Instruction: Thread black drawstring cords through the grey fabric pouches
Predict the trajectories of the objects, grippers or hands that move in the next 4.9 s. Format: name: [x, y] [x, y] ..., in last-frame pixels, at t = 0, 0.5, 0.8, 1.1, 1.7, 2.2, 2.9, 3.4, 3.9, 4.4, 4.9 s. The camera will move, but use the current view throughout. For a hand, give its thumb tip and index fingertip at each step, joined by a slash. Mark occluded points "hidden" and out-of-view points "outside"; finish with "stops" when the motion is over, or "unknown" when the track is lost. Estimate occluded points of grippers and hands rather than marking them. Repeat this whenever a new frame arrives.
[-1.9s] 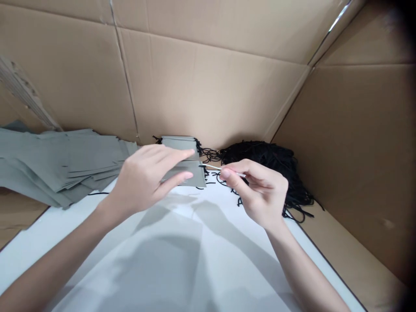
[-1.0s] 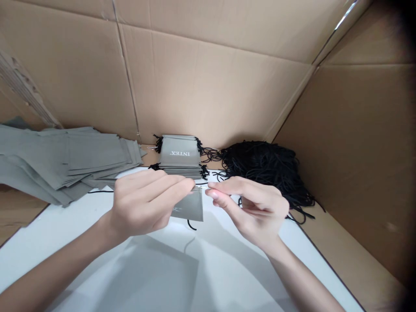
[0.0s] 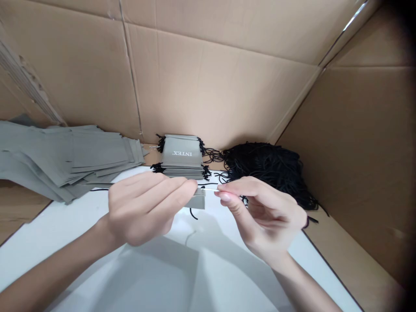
grey INTEX pouch: [194, 200] [198, 205] [196, 202] [187, 190] [191, 193] [196, 191] [196, 181] [187, 180] [173, 186] [179, 187] [178, 174]
thin metal threading needle: [208, 190] [210, 195] [206, 192] [201, 175] [207, 181] [210, 190] [212, 183] [235, 162] [233, 166] [232, 170] [231, 173]
black drawstring cord: [193, 214] [194, 217] [195, 215] [193, 211] [193, 206] [203, 181] [199, 196] [206, 219] [205, 206] [225, 181] [211, 195]
left hand: [173, 186]/[191, 194] [180, 194]/[195, 197] [182, 188]/[195, 193] [179, 171]/[190, 178] [188, 178]/[195, 185] [187, 185]/[194, 190] [199, 185]/[198, 176] [171, 152]/[169, 144] [166, 148]/[160, 143] [171, 155]/[167, 147] [159, 134]/[159, 130]
right hand: [222, 195]/[220, 197] [221, 198]/[217, 202] [213, 195]/[209, 200] [237, 178]/[246, 161] [216, 183]/[211, 189] [213, 196]/[206, 184] [215, 186]/[209, 189] [236, 158]/[235, 169] [230, 168]/[226, 173] [228, 170]/[228, 180] [235, 174]/[239, 186]

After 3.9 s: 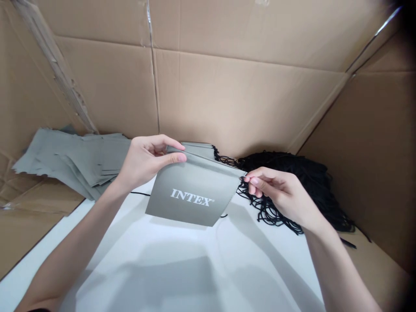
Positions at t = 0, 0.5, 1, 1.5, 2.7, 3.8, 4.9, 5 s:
grey INTEX pouch: [193, 192] [199, 194] [198, 181] [202, 189] [202, 183] [197, 184] [203, 179] [203, 178]
thin metal threading needle: [253, 177] [252, 180] [251, 183] [249, 175] hidden [243, 175] [252, 173] [252, 173]
black drawstring cord: [224, 215] [245, 191] [230, 204] [231, 223] [231, 206] [224, 215] [227, 210] [226, 210]
left hand: [189, 157]/[183, 152] [193, 163]/[189, 156] [184, 144]/[182, 140] [183, 143]/[184, 142] [189, 152]/[185, 148] [185, 150]/[180, 147] [186, 151]/[182, 144] [185, 150]/[181, 143]
right hand: [250, 178]/[245, 183] [248, 180]/[247, 190] [255, 184]/[259, 197] [253, 174]/[251, 182] [249, 173]/[253, 184] [248, 174]/[241, 172] [262, 175]/[251, 175] [262, 175]/[252, 178]

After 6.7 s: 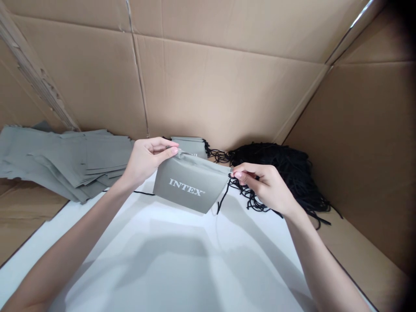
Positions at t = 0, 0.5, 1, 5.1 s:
grey INTEX pouch: [190, 182] [188, 182] [182, 191] [178, 170]
black drawstring cord: [223, 196] [218, 204] [208, 209] [216, 197]
left hand: [182, 151]/[179, 147] [175, 141]/[172, 138] [164, 136]/[154, 126] [139, 117]/[138, 126]
right hand: [235, 172]/[234, 180] [228, 169]/[230, 171] [216, 173]/[219, 177] unknown

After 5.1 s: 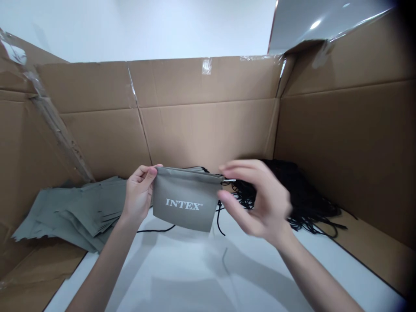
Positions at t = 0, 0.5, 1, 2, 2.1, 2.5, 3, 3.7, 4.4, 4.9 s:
grey INTEX pouch: [186, 199] [179, 201] [178, 228] [181, 223] [182, 220] [198, 223] [210, 228] [209, 220] [211, 224] [212, 230]
thin metal threading needle: [229, 180] hidden hidden [160, 177] [163, 178] [188, 190] [189, 189] [190, 191] [188, 192] [187, 193]
black drawstring cord: [219, 217] [211, 215] [218, 243] [220, 229] [218, 228] [232, 238] [246, 234] [245, 230] [249, 232] [247, 233]
left hand: [156, 168]/[153, 172] [158, 169]/[154, 177] [162, 168]/[161, 173] [161, 169]/[161, 175] [163, 170]/[163, 177] [187, 180]/[185, 187] [187, 180]/[182, 190] [190, 184]/[193, 188] [185, 179]/[187, 189] [178, 176]/[178, 190]

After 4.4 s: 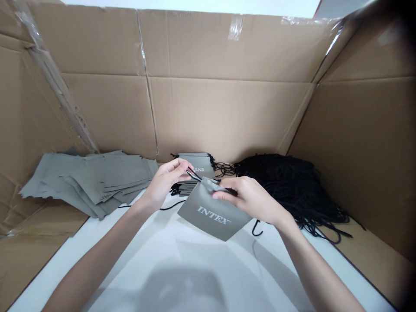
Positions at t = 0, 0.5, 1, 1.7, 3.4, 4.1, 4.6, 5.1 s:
grey INTEX pouch: [213, 212] [214, 218] [217, 225] [223, 232] [228, 214] [214, 184] [211, 186] [198, 184]
thin metal threading needle: [193, 176] [192, 177] [194, 185] [197, 190] hidden hidden hidden hidden
black drawstring cord: [255, 228] [255, 229] [260, 232] [177, 177] [197, 214] [180, 190] [178, 189] [247, 169]
left hand: [191, 162]/[192, 172] [184, 157]/[182, 172] [186, 163]/[180, 179] [173, 158]/[171, 174] [203, 185]/[201, 181] [186, 167]/[182, 176] [183, 163]/[182, 168] [174, 158]/[174, 163]
right hand: [211, 194]/[227, 201] [212, 197]/[231, 204] [214, 202]/[233, 207] [222, 210]/[238, 214] [216, 194]/[235, 203] [236, 173]/[240, 167] [244, 169]/[247, 181] [264, 175]/[259, 177]

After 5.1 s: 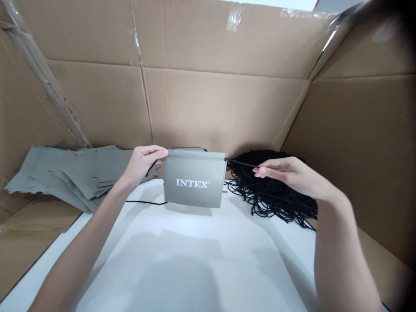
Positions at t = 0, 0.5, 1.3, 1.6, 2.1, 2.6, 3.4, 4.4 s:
grey INTEX pouch: [194, 179] [216, 212] [211, 204] [225, 198] [273, 173] [280, 197] [306, 210] [248, 183]
thin metal threading needle: hidden hidden hidden [181, 153] [238, 111] [246, 136] [261, 168] [227, 176]
black drawstring cord: [242, 164] [260, 233] [237, 234] [263, 243] [328, 259] [324, 265] [355, 256] [293, 222]
black drawstring cord: [150, 203] [150, 203] [150, 203] [150, 203] [150, 203] [150, 203] [166, 204] [192, 206]
left hand: [169, 152]/[169, 157] [204, 182]/[203, 186] [195, 169]/[198, 169] [206, 159]/[211, 160] [266, 128]/[274, 128] [272, 149]/[282, 145] [235, 194]/[232, 189] [210, 175]/[213, 181]
right hand: [258, 170]/[253, 171] [218, 195]/[209, 181] [219, 193]/[217, 181] [237, 185]/[237, 175] [300, 167]/[294, 156] [295, 168]/[298, 182] [305, 178]/[308, 191] [260, 182]/[271, 193]

